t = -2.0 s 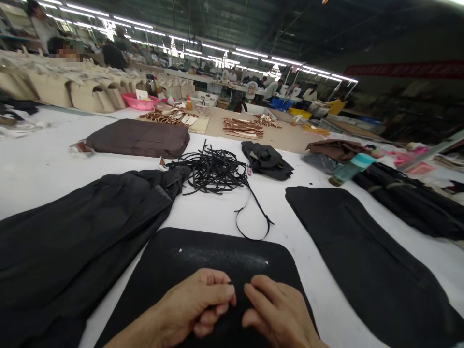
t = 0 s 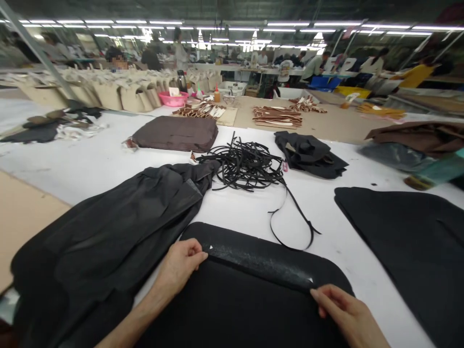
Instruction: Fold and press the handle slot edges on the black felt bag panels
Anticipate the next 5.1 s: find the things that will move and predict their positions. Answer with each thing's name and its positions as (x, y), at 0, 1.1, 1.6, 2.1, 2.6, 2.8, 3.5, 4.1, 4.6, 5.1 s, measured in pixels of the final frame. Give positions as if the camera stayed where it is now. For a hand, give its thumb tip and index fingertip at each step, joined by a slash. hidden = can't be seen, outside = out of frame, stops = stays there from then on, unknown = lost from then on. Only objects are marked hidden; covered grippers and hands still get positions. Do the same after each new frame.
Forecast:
thin black reinforcing strip: (259, 274) (261, 267) (258, 267) (258, 269) (251, 269) (252, 269) (249, 268) (260, 272) (253, 274) (253, 274)
left hand: (207, 251)/(202, 260) (205, 247)/(204, 255) (202, 262)/(216, 255) (197, 271)/(217, 260) (194, 277)/(218, 261) (200, 275)/(231, 262) (198, 274)/(223, 260) (236, 284)/(256, 272) (205, 282)/(225, 273) (264, 319)/(264, 338)
right hand: (313, 289)/(323, 313) (315, 283)/(320, 302) (321, 285)/(322, 300) (322, 290)/(323, 300) (312, 284)/(314, 295) (311, 281)/(315, 295) (309, 316)/(282, 278) (303, 312)/(275, 274) (333, 303)/(320, 285) (279, 293)/(269, 283)

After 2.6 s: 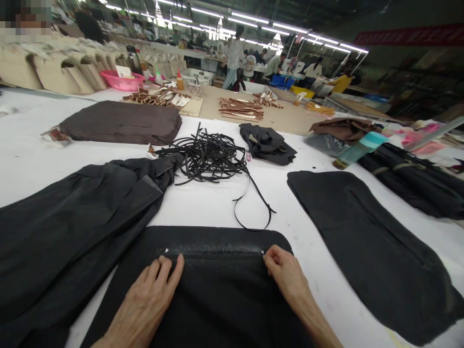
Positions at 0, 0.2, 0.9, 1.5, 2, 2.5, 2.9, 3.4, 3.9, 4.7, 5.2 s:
thin black reinforcing strip: hidden hidden hidden hidden hidden (223, 318) (216, 283) (215, 255) (213, 252) (214, 250) (226, 250)
left hand: (152, 283)/(181, 258) (160, 278)/(195, 256) (157, 278)/(186, 256) (201, 276)/(221, 260) (165, 284)/(189, 269) (221, 304)/(223, 320) (173, 279)/(171, 293) (164, 248)/(162, 255) (157, 249)/(160, 255) (159, 249)/(164, 250) (152, 273)/(184, 252)
right hand: (268, 257)/(270, 266) (268, 255)/(270, 266) (265, 285)/(244, 258) (261, 283)/(239, 257) (282, 269)/(274, 257) (236, 274)/(229, 268) (260, 273)/(267, 288) (264, 250)/(272, 264) (265, 248)/(272, 262) (264, 246)/(271, 259) (268, 247)/(272, 258)

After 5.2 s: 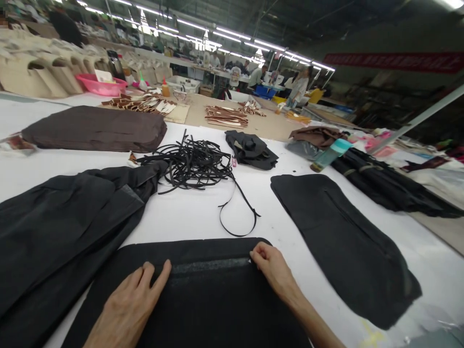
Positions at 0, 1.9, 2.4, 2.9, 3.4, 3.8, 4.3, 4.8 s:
black felt bag panel with handle slot: (207, 299) (207, 299) (207, 299) (207, 299) (207, 299) (190, 318) (193, 315) (198, 322)
thin black reinforcing strip: (209, 258) (205, 261) (200, 262) (200, 262) (200, 262) (200, 262) hidden hidden
looped loose black strips: (239, 217) (239, 217) (238, 215) (246, 188) (246, 193) stops
left hand: (129, 293)/(166, 265) (174, 288)/(197, 266) (162, 286)/(188, 269) unknown
right hand: (252, 251)/(256, 261) (233, 275)/(220, 260) (236, 236)/(234, 235) (247, 190)/(250, 190) (237, 248)/(229, 244) (220, 247)/(222, 247) (230, 233)/(234, 239) (233, 238)/(230, 240)

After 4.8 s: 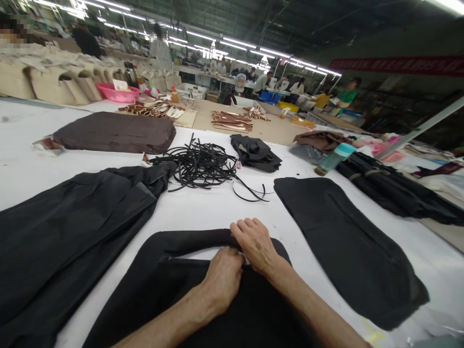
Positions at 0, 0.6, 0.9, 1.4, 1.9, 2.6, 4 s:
black felt bag panel with handle slot: (207, 295) (198, 289) (188, 292) (177, 290) (167, 292) (180, 293) (212, 283)
left hand: (238, 269)/(247, 270) (218, 272)/(222, 277) (166, 268)/(177, 269) (165, 265)/(171, 271) (159, 264)/(169, 255) (190, 271)/(195, 275) (197, 285)/(222, 268)
right hand: (237, 233)/(235, 234) (255, 270)/(249, 276) (251, 270)/(247, 278) (248, 258)/(245, 251) (211, 266)/(207, 272) (210, 270)/(205, 270) (267, 278)/(256, 267)

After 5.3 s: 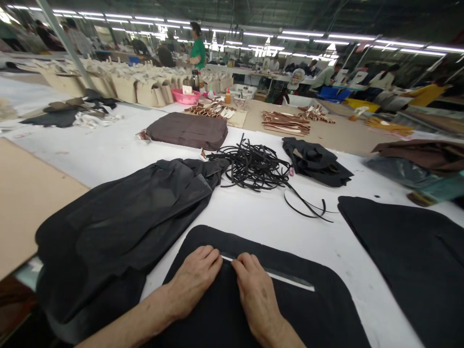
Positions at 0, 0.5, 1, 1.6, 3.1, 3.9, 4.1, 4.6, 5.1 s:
left hand: (211, 270)/(223, 262) (201, 264)/(212, 259) (193, 265)/(211, 251) (182, 263)/(208, 247) (219, 248)/(219, 257) (221, 242)/(223, 250) (221, 242)/(223, 249) (227, 261)/(239, 257) (209, 254)/(228, 250)
right hand: (241, 272)/(231, 272) (239, 279)/(222, 261) (233, 276)/(213, 255) (241, 280)/(227, 262) (236, 252)/(232, 257) (256, 257)/(253, 262) (257, 256)/(254, 261) (258, 252)/(255, 256) (260, 252)/(257, 257)

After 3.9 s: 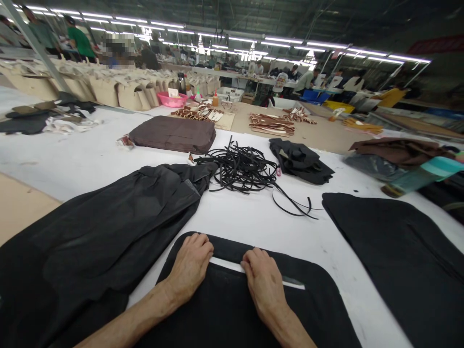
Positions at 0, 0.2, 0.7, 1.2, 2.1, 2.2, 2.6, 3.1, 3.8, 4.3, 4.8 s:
black felt bag panel with handle slot: (245, 302) (246, 302) (244, 303) (245, 304) (248, 303) (249, 304) (251, 300) (254, 298) (253, 296) (255, 297) (255, 308)
left hand: (210, 249)/(212, 258) (210, 249)/(212, 257) (217, 268)/(229, 263) (198, 263)/(218, 257) (225, 275)/(243, 264) (226, 276)/(247, 265) (236, 273)/(257, 264) (264, 283)/(282, 272) (272, 280)/(296, 275) (269, 278)/(294, 274) (237, 274)/(254, 267)
right hand: (247, 261)/(244, 267) (248, 260)/(245, 266) (249, 256)/(246, 260) (251, 256)/(248, 261) (279, 271)/(279, 276) (284, 271)/(284, 276) (296, 271)/(294, 275) (300, 274)/(295, 275) (306, 275)/(308, 271) (304, 276)/(310, 279) (335, 289)/(330, 287)

